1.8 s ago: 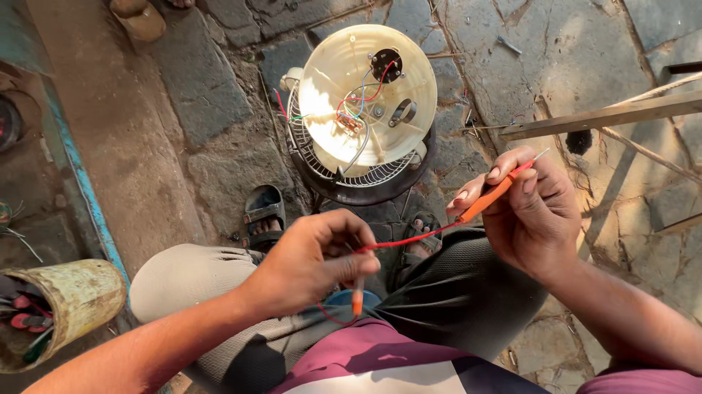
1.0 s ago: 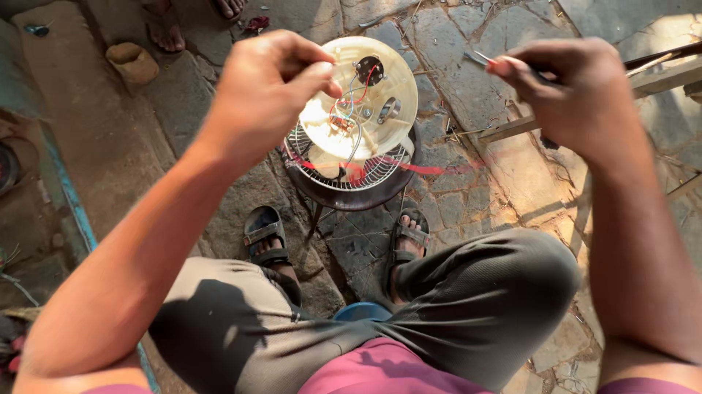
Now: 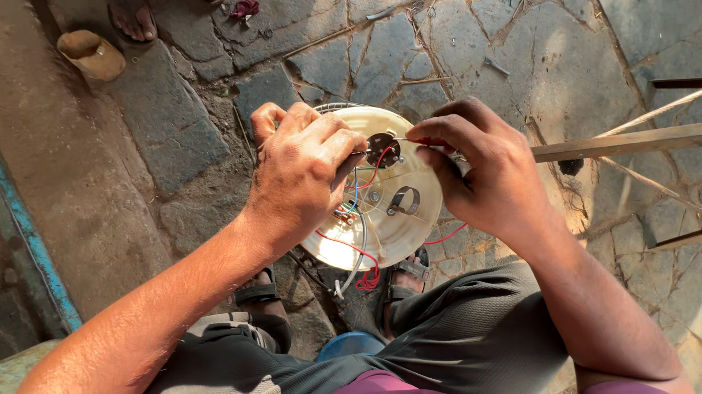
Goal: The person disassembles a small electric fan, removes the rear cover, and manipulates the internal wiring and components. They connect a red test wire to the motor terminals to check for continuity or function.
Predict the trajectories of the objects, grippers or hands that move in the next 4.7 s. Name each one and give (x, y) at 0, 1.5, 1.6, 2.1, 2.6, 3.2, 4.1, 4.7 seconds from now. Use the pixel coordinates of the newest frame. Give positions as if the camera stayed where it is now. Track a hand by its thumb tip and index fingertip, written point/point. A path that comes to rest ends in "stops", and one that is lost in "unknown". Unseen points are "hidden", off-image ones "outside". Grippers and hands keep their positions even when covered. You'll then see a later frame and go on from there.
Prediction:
left hand: (364, 164)/(362, 148) (359, 157)/(372, 136) (356, 168)/(379, 130) (360, 159)/(387, 132) (349, 170)/(393, 140) (349, 166)/(393, 138) (355, 165)/(392, 138) (356, 165)/(394, 138)
right hand: (426, 150)/(415, 134) (401, 144)/(403, 133) (401, 145)/(404, 133) (406, 142)/(407, 130) (408, 144)/(410, 134) (424, 140)/(432, 114) (425, 146)/(426, 130) (424, 145)/(428, 131)

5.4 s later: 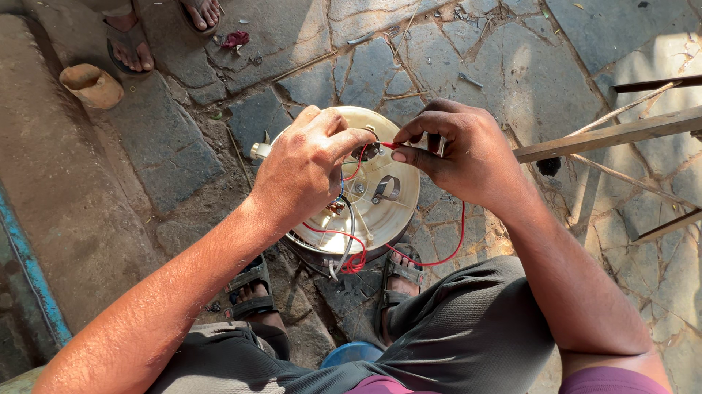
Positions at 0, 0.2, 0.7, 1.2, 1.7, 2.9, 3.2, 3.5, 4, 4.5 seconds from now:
left hand: (340, 165)/(370, 135) (337, 164)/(370, 137) (331, 172)/(369, 138) stops
right hand: (395, 158)/(397, 140) (402, 139)/(404, 130) (393, 122)/(380, 123) (376, 134)/(360, 131) (369, 137)/(351, 135) (366, 177)/(357, 148) (364, 163)/(354, 151) (361, 159)/(352, 148) (355, 162)/(347, 151) (377, 153)/(352, 134)

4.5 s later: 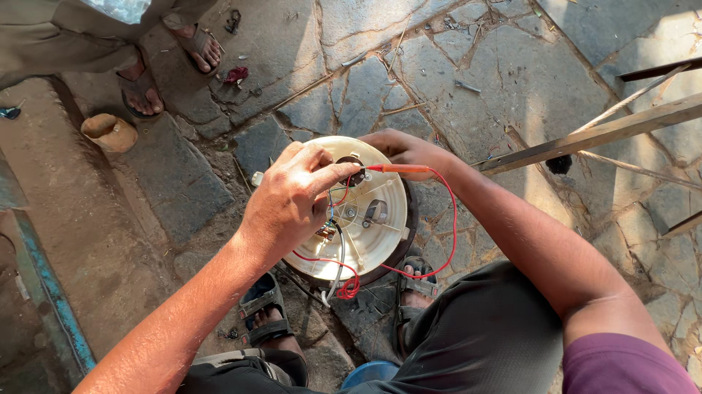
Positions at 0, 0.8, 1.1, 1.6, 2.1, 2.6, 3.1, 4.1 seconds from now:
right hand: (370, 173)/(346, 156) (366, 186)/(363, 164) (367, 187)/(368, 163) (371, 187)/(368, 165) (370, 176)/(350, 154) (383, 176)/(366, 161) (374, 176)/(362, 134) (364, 178)/(351, 158)

